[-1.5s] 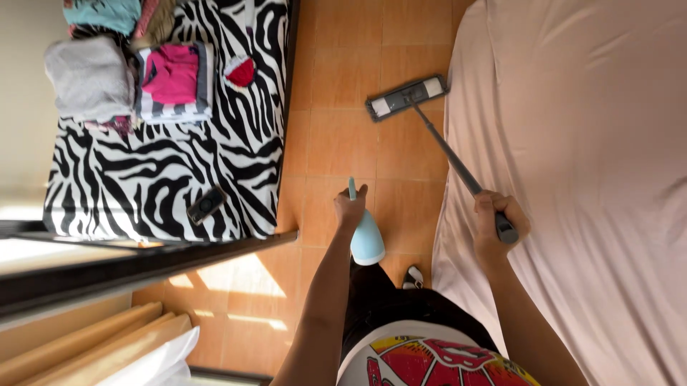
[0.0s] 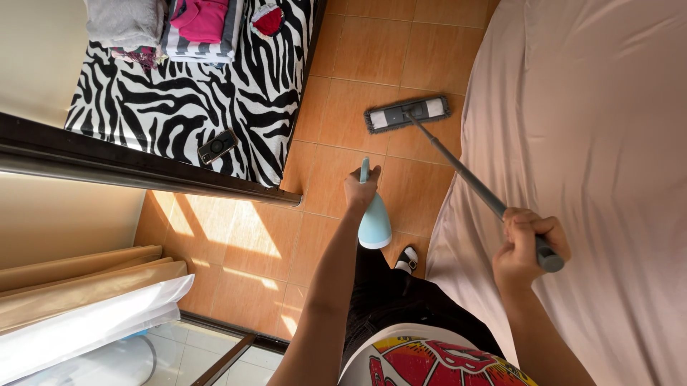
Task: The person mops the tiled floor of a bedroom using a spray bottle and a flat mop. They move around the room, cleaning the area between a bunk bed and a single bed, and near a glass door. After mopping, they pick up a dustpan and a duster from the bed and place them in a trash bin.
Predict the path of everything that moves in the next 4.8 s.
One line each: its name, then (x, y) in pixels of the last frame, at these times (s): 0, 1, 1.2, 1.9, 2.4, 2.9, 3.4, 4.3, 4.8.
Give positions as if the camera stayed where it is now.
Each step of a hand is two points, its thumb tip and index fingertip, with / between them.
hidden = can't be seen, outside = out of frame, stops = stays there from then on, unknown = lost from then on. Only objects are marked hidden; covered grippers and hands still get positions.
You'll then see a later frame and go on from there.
light blue spray bottle: (374, 220) (384, 229) (379, 226) (380, 229) (376, 227) (381, 228) (382, 230) (412, 242) (409, 243)
gray flat mop: (455, 164) (458, 174) (459, 176) (455, 179) (450, 180) (451, 181) (453, 181) (462, 183) (459, 187)
left hand: (380, 167)/(374, 178) (393, 176)/(386, 188) (388, 174)/(380, 184) (386, 175)/(380, 189) (382, 175)/(374, 184) (386, 176)/(377, 182) (389, 176)/(380, 188) (431, 196)/(418, 202) (422, 194)/(411, 201)
right hand: (520, 219)/(526, 241) (502, 223)/(509, 244) (502, 226)/(509, 248) (494, 231)/(500, 251) (486, 231)/(496, 254) (486, 233)/(497, 255) (491, 232)/(500, 254) (506, 236)/(512, 256) (487, 246)/(493, 255)

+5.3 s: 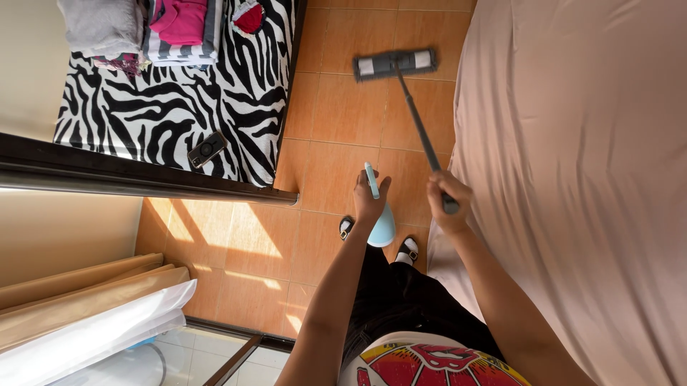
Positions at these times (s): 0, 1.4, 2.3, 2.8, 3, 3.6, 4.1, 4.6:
light blue spray bottle: (381, 222) (288, 209) (282, 212) (300, 227) (303, 229) (300, 246) (288, 263) (259, 281)
gray flat mop: (419, 125) (286, 131) (274, 151) (308, 187) (335, 164) (328, 183) (287, 290) (233, 350)
left hand: (389, 179)/(376, 175) (299, 172)/(289, 164) (301, 174)/(293, 164) (321, 194)/(316, 184) (325, 198)/(320, 189) (325, 205)/(316, 210) (312, 224)/(304, 230) (287, 246)/(281, 242)
right hand: (431, 180)/(440, 198) (298, 178)/(314, 197) (255, 187)/(265, 206) (312, 237)/(314, 264) (346, 224)/(343, 246) (339, 239)/(338, 261) (291, 359)/(287, 382) outside

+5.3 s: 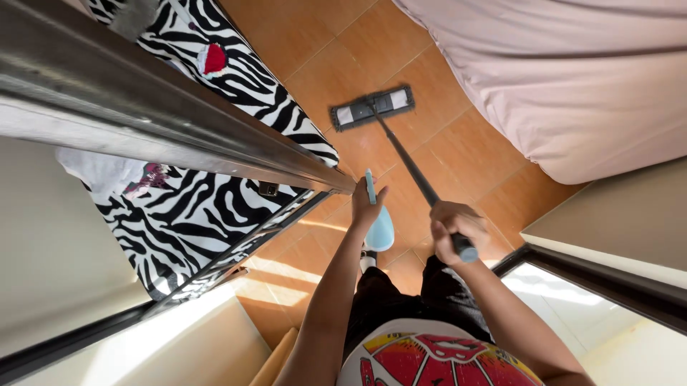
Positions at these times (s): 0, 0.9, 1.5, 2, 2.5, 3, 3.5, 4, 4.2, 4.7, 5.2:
light blue spray bottle: (379, 224) (341, 246) (336, 286) (353, 310) (324, 296) (317, 290) (321, 284) (328, 292) (330, 291) (336, 297) (337, 287)
gray flat mop: (409, 164) (377, 211) (382, 260) outside (424, 287) (394, 334) (392, 327) (393, 326) (387, 332) stops
left hand: (387, 188)/(374, 180) (361, 217)/(355, 201) (361, 262)/(357, 243) (376, 277)/(382, 272) (361, 277)/(358, 267) (358, 266)/(344, 268) (360, 261)/(352, 258) (365, 265)/(353, 267) (370, 266)/(363, 265) (379, 274)/(372, 269) (377, 262)/(366, 261)
right hand: (436, 218)/(448, 235) (379, 272)/(383, 291) (368, 303)/(370, 318) outside (394, 328)/(388, 341) outside (373, 385)/outside (369, 378)/outside (362, 374)/outside (361, 379)/outside (357, 378)/outside

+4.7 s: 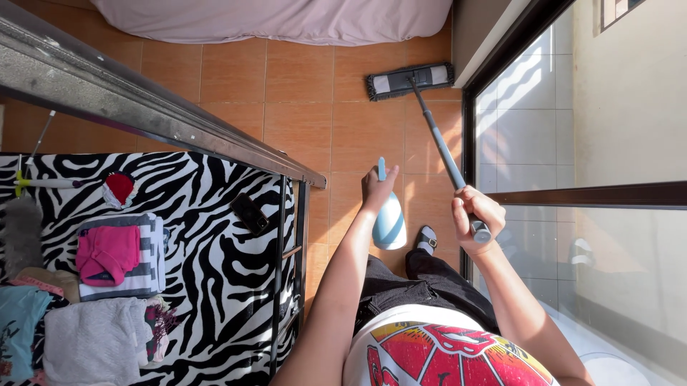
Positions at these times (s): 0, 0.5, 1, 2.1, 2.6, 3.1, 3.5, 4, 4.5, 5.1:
light blue spray bottle: (390, 220) (382, 216) (378, 212) (344, 224) (349, 199) (372, 92) outside outside outside (397, 39)
gray flat mop: (440, 143) (440, 141) (438, 142) (407, 120) (399, 142) outside outside outside outside outside
left hand: (396, 167)/(389, 174) (386, 164)/(380, 177) (386, 163)/(379, 175) (356, 187)/(344, 180) (365, 164)/(354, 154) (394, 56)/(385, 45) outside outside outside (392, 80)/(403, 92)
right hand: (458, 194)/(464, 211) (455, 197)/(465, 214) (455, 197)/(464, 214) (419, 178)/(424, 188) (407, 198)/(415, 223) outside/(467, 34) outside outside outside outside

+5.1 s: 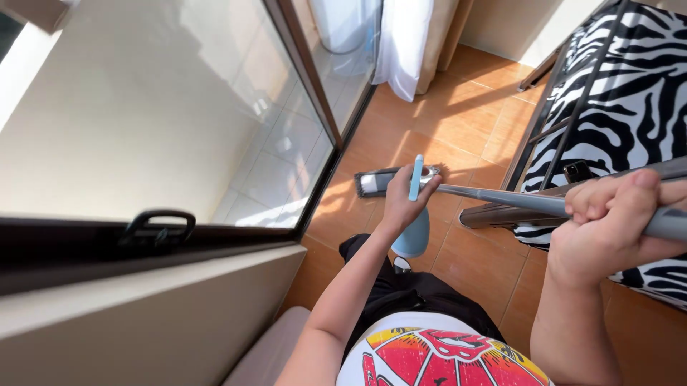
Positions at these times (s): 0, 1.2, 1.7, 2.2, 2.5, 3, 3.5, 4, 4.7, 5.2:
light blue spray bottle: (412, 223) (415, 142) (417, 144) (414, 146) (419, 143) (415, 142) (386, 144) (450, 143) (438, 128) (411, 135)
gray flat mop: (483, 194) (458, 111) (449, 109) (450, 111) (456, 110) (465, 118) (462, 118) (465, 105) (469, 92) (464, 62)
left hand: (440, 178)/(426, 174) (455, 101)/(441, 108) (461, 107)/(445, 114) (456, 106)/(442, 114) (461, 104)/(446, 113) (459, 106)/(443, 110) (424, 128)/(419, 115) (472, 140)/(472, 117) (460, 129)/(464, 110) (432, 129)/(433, 103)
right hand: (650, 173)/(627, 205) (478, 142)/(472, 163) (455, 140)/(454, 154) (453, 144)/(454, 159) (463, 145)/(464, 158) (492, 160)/(493, 173) (500, 168)/(503, 181) (481, 112)/(481, 124) (486, 133)/(475, 148) (452, 99)/(449, 111)

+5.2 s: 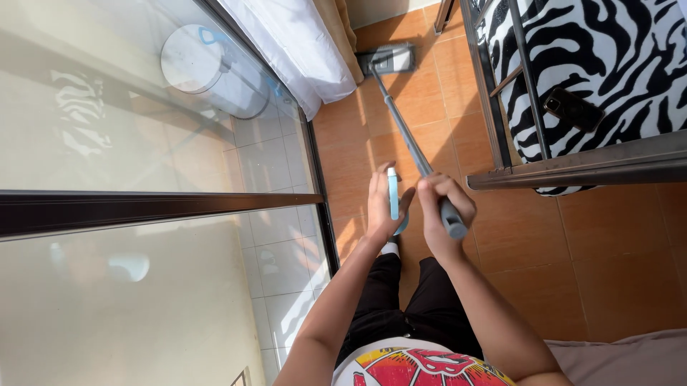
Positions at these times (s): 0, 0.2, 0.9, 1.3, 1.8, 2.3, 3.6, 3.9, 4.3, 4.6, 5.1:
light blue spray bottle: (397, 210) (417, 218) (441, 238) (412, 224) (382, 250) (457, 373) outside outside outside outside outside
gray flat mop: (408, 138) (424, 178) (440, 220) (408, 214) (371, 215) (453, 382) outside outside outside outside outside
left hand: (413, 191)/(395, 166) (436, 207)/(417, 192) (468, 223)/(448, 197) (428, 203)/(409, 189) (401, 226)/(383, 212) (474, 354)/(452, 341) outside outside outside/(662, 376) outside outside
right hand: (423, 182)/(430, 198) (476, 230)/(472, 249) (503, 319)/(523, 338) (443, 292)/(465, 303) (385, 305)/(400, 314) outside outside outside outside outside outside

